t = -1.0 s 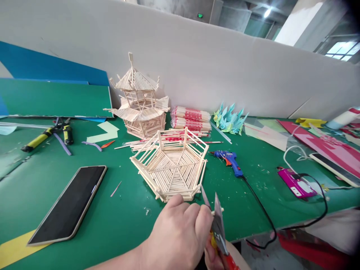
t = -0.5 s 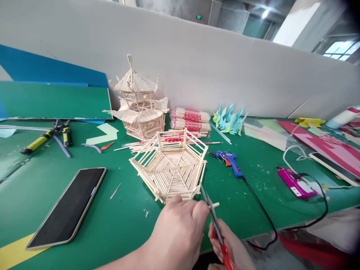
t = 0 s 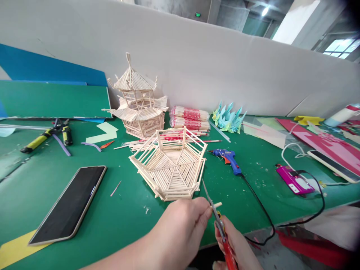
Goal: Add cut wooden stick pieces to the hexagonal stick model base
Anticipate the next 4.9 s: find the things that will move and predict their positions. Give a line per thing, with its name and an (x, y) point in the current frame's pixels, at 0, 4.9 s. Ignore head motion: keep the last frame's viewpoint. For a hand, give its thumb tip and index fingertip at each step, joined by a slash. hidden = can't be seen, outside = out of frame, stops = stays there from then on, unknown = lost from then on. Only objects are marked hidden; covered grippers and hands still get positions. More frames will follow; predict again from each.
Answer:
scissors with red and yellow handles: (222, 231) (254, 201)
short wooden stick: (214, 206) (204, 204)
left hand: (208, 210)/(207, 231) (199, 209)/(203, 225)
right hand: (218, 210)/(217, 234) (239, 215)/(237, 214)

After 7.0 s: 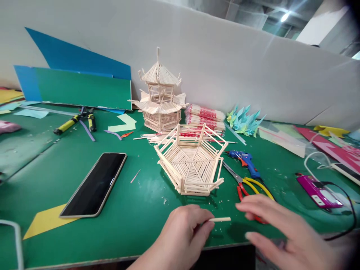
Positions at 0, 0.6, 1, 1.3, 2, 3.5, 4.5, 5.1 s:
short wooden stick: (214, 220) (203, 202) (204, 185) (203, 185) stops
left hand: (212, 222)/(215, 240) (205, 202)/(209, 204) (203, 185)/(207, 203) (202, 183)/(205, 202) (202, 182)/(204, 201) (201, 181)/(203, 204) (205, 183)/(203, 194) (203, 183)/(204, 198)

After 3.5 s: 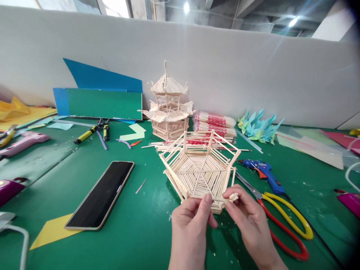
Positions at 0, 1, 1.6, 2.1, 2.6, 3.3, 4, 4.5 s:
short wooden stick: (211, 199) (211, 197) (210, 198) (212, 213) (231, 234) (213, 203) (214, 196) (213, 195)
left hand: (210, 195)/(213, 225) (215, 198)/(213, 212) (213, 198)/(214, 217) (217, 209)/(216, 218) (236, 222)/(237, 243) (217, 200)/(219, 209) (216, 195)/(219, 207) (216, 194)/(218, 204)
right hand: (227, 201)/(225, 202) (228, 202)/(225, 195) (227, 202)/(225, 199) (251, 208)/(241, 190) (286, 214)/(279, 205) (275, 211)/(274, 202) stops

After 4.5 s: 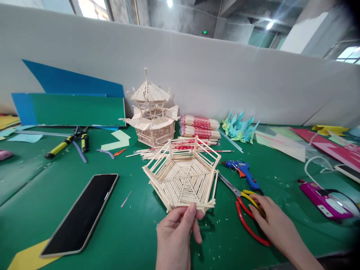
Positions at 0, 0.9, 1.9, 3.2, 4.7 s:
scissors with red and yellow handles: (240, 195) (264, 203) (247, 209) (234, 229) (232, 238)
short wooden stick: (195, 205) (228, 255) (220, 248) (201, 222) (201, 231)
left hand: (197, 205)/(199, 213) (229, 240)/(230, 258) (225, 248)/(225, 239) (201, 231)/(208, 225) (198, 237)/(207, 247)
right hand: (252, 206)/(250, 198) (279, 223)/(256, 207) (233, 237)/(234, 212) (242, 260)/(238, 216) (241, 261)/(237, 225)

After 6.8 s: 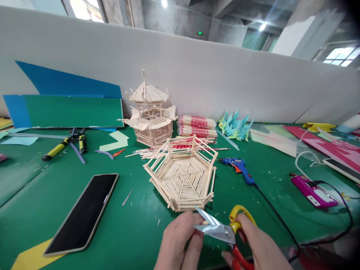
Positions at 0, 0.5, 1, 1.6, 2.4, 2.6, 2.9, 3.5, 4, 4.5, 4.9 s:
scissors with red and yellow handles: (230, 233) (230, 235) (230, 244) (227, 244) (231, 242) (231, 243) (230, 246) (227, 247) (229, 247) (230, 249) (229, 251)
short wooden stick: (205, 224) (206, 228) (206, 235) (207, 235) (208, 233) (208, 233) (209, 239) (207, 235) (209, 238) (207, 240) (206, 240)
left hand: (199, 231)/(207, 227) (201, 236)/(213, 236) (201, 249)/(210, 240) (205, 247)/(214, 241) (194, 245)/(206, 231) (198, 243)/(210, 239) (197, 250)/(205, 239) (202, 240)/(215, 249) (206, 242)/(217, 254) (213, 246)/(218, 267) (210, 246)/(218, 259)
right hand: (233, 247)/(231, 221) (235, 252)/(234, 218) (239, 258)/(231, 229) (232, 264)/(225, 234) (236, 262)/(228, 229) (237, 267)/(230, 237) (234, 266)/(227, 230) outside/(225, 244) outside/(228, 245) outside/(226, 243) outside/(228, 249)

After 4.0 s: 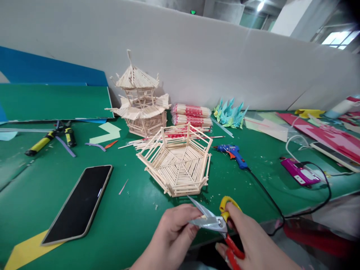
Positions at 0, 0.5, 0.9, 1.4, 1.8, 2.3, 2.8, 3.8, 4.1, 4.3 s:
scissors with red and yellow handles: (222, 224) (222, 226) (222, 227) (241, 208) (237, 178) (232, 179) stops
short wooden stick: (202, 217) (200, 219) (199, 219) (199, 220) (198, 215) (197, 211) (188, 194) (187, 185) stops
left hand: (200, 220)/(210, 230) (206, 224)/(211, 241) (203, 223)/(211, 234) (202, 220)/(205, 236) (199, 216)/(206, 221) (190, 201)/(194, 207) (189, 190)/(193, 194) (186, 184)/(191, 187) stops
right hand: (224, 243)/(221, 223) (229, 250)/(219, 221) (232, 251)/(221, 226) (232, 221)/(233, 217) (241, 191)/(242, 181) (216, 213)/(214, 199) (207, 194)/(208, 183) (201, 185)/(200, 180) stops

